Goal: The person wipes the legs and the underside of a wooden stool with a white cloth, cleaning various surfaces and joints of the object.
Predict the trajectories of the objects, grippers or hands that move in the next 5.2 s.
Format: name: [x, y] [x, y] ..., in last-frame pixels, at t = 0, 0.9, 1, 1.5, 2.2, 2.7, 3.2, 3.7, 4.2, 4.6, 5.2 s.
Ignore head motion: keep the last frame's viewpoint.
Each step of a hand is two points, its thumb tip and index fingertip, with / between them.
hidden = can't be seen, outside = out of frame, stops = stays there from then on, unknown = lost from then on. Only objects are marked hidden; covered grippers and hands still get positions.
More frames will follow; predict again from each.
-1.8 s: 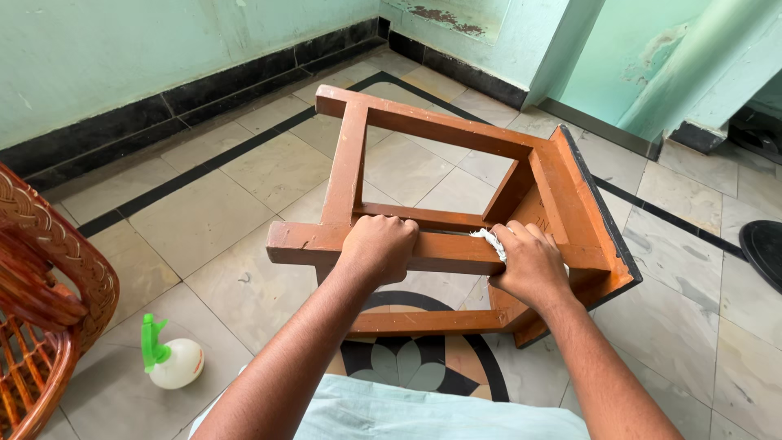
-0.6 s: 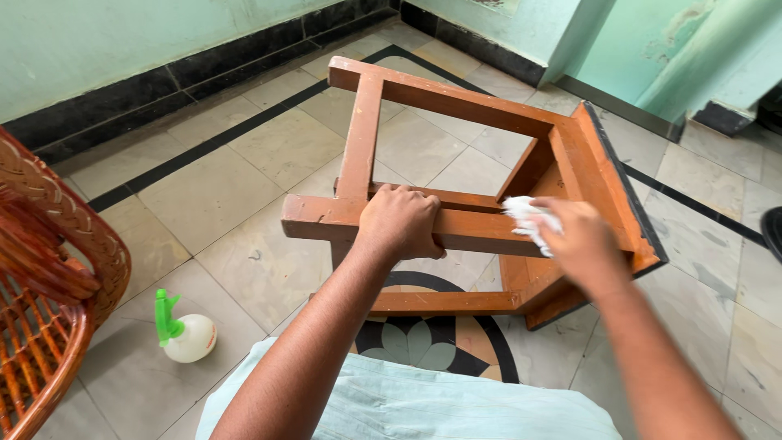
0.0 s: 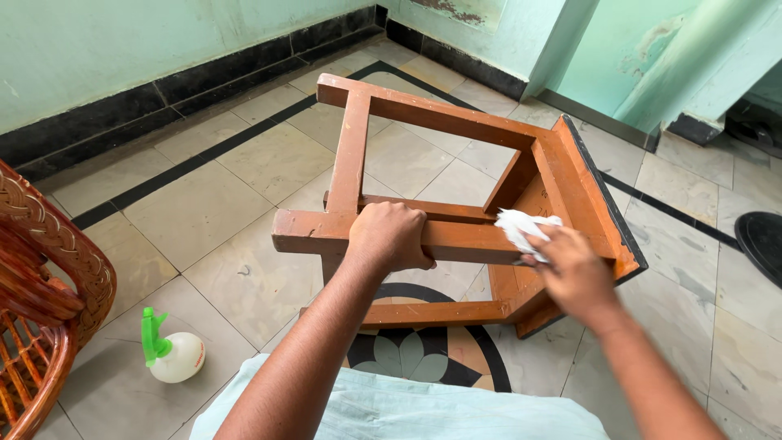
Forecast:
white cloth: [525, 231] [476, 217] [472, 221] [472, 216] [461, 218] [542, 222] [469, 230] [484, 229] [488, 231] [442, 219] [512, 230]
right hand: [532, 254]/[526, 233] [472, 194]/[469, 200] [464, 206]/[470, 220] [472, 204]/[480, 175] [457, 207]/[462, 213] [537, 242]/[546, 223] [471, 264]/[475, 237] [489, 222]/[492, 232] [472, 221]/[473, 234] [448, 216]/[459, 211] [518, 226]/[518, 234]

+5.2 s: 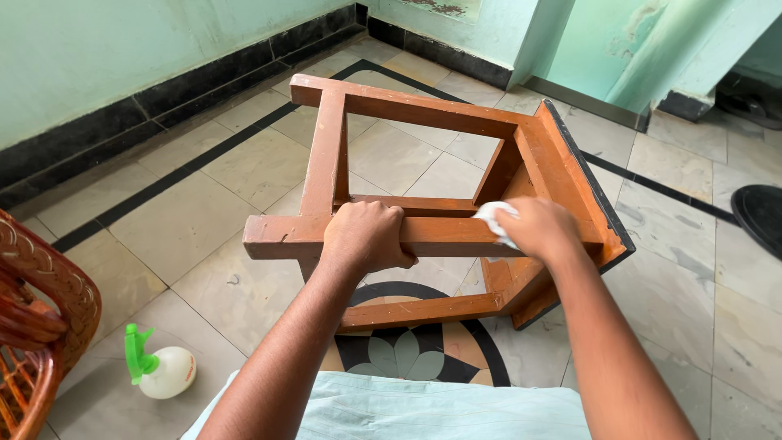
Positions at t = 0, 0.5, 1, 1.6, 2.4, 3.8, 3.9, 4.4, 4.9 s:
white cloth: [496, 220] [471, 232] [457, 230] [534, 224] [502, 227] [514, 214] [462, 212] [433, 228] [429, 212]
left hand: [406, 263]/[382, 240] [409, 265]/[388, 236] [408, 264]/[384, 238] [408, 265]/[384, 238] [407, 264]/[382, 239] [407, 261]/[384, 239] [411, 263]/[386, 237] [409, 255]/[387, 222] [459, 267]/[450, 193]
right hand: [502, 215]/[503, 223] [475, 258]/[481, 226] [449, 211]/[464, 232] [547, 239]/[549, 222] [503, 254]/[518, 226] [512, 218]/[528, 208] [458, 219]/[475, 210] [455, 198]/[436, 177] [438, 230]/[439, 213]

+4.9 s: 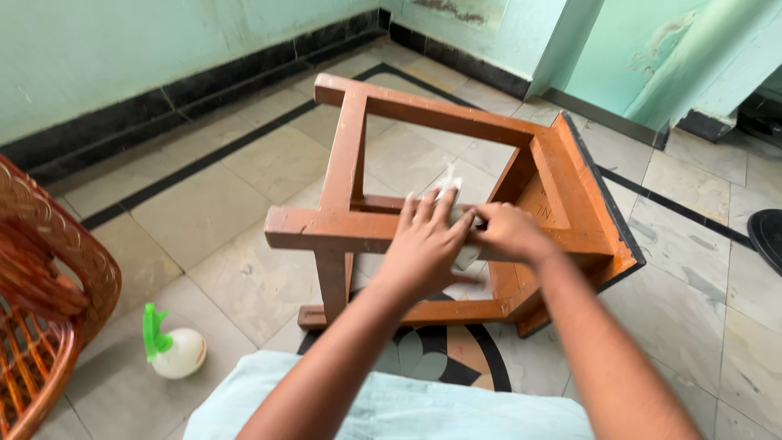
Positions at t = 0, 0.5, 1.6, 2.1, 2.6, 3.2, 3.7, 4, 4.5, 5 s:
white cloth: [452, 214] [460, 232] [343, 205] [360, 213] [374, 216] [298, 209] [302, 208] [338, 213] [316, 219] [336, 221]
left hand: [477, 271]/[474, 196] [473, 255]/[450, 214] [363, 231]/[344, 217] [371, 252]/[360, 219] [381, 251]/[390, 221] [293, 185]/[301, 197] [333, 238]/[329, 221] [365, 243]/[360, 221] [342, 253]/[321, 201] [365, 253]/[351, 215]
right hand: [458, 234]/[459, 217] [492, 193]/[495, 219] [495, 203]/[498, 232] stops

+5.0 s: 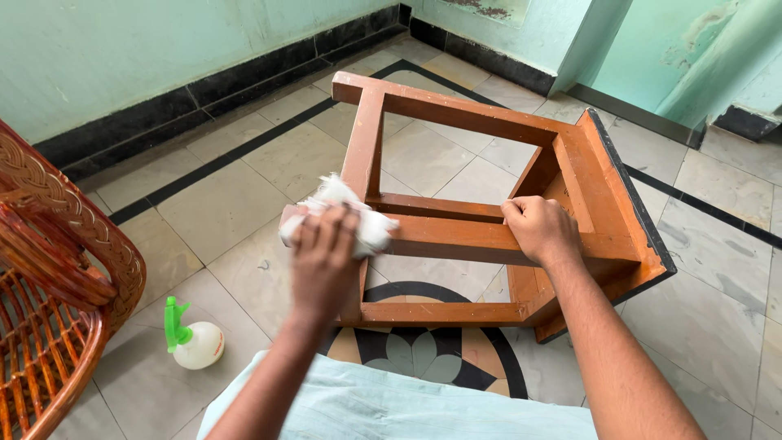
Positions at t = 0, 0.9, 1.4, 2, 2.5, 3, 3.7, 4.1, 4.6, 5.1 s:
white cloth: [342, 216] [492, 236] [321, 218] [300, 216] [454, 237] [512, 219] [615, 199] [608, 204] [601, 169] [576, 118]
left hand: [372, 249]/[358, 211] [485, 253]/[490, 221] [324, 240]/[322, 210] [275, 238]/[299, 216] [449, 252]/[455, 216] [515, 270]/[526, 166] [539, 263]/[548, 190] [578, 224]/[585, 161] [579, 227]/[586, 152] [581, 216]/[573, 142]
right hand: [507, 202]/[508, 228] [510, 201]/[513, 227] [511, 203]/[513, 231] [507, 204]/[508, 228] [508, 198]/[509, 224] [499, 237]/[509, 195] [587, 225]/[589, 201] [606, 227]/[600, 198] [601, 190]/[596, 166] [576, 122]/[572, 111]

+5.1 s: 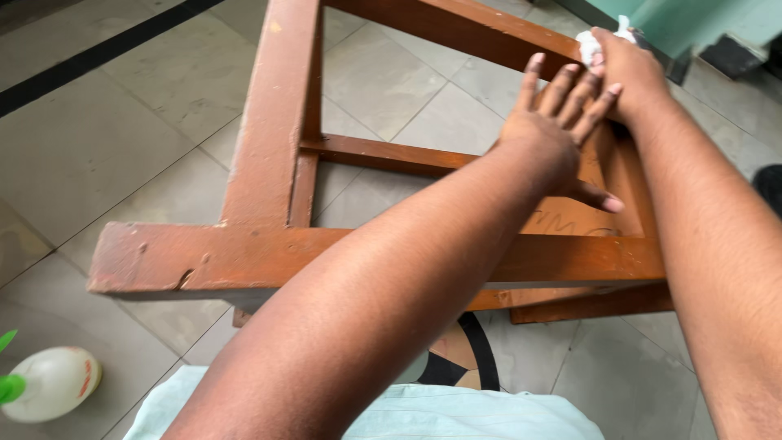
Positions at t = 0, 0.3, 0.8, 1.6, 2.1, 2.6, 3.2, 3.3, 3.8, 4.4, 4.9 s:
white cloth: [601, 44] [635, 114] [673, 225] [606, 47] [631, 124] [667, 218] [597, 61] [598, 64] [676, 231] [606, 52] [662, 172]
left hand: [617, 214]/[617, 88] [607, 211]/[613, 80] [592, 206]/[591, 91] [603, 204]/[605, 90] [597, 202]/[600, 83] [600, 204]/[599, 86] [595, 213]/[598, 88] [591, 212]/[595, 86] [582, 209]/[584, 91] [582, 217]/[577, 101] [581, 208]/[580, 95]
right hand: [602, 51]/[596, 32] [630, 143]/[625, 107] [665, 257]/[658, 214] [599, 66]/[600, 31] [628, 157]/[621, 116] [661, 248]/[656, 204] [601, 57]/[597, 61] [599, 65]/[601, 55] [665, 273]/[662, 225] [600, 70]/[594, 41] [652, 212]/[645, 168]

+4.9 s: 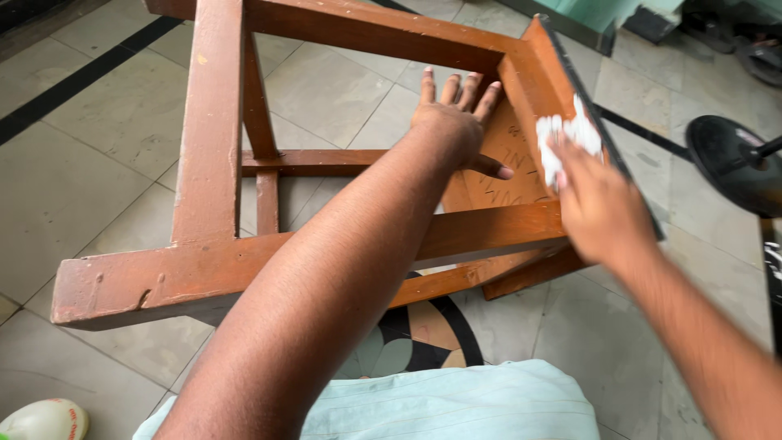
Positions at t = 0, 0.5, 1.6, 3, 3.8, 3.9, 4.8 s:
white cloth: [567, 141] [583, 192] [570, 216] [449, 213] [543, 256] [538, 248] [497, 205]
left hand: [510, 183]/[494, 84] [470, 259]/[444, 144] [399, 284]/[407, 167] [398, 283]/[421, 130] [405, 290]/[419, 134] stops
right hand: [565, 176]/[554, 139] [579, 225]/[568, 192] [562, 281]/[557, 201] [382, 204]/[393, 206] [509, 289]/[532, 254] [513, 283]/[534, 245] [503, 198]/[503, 204]

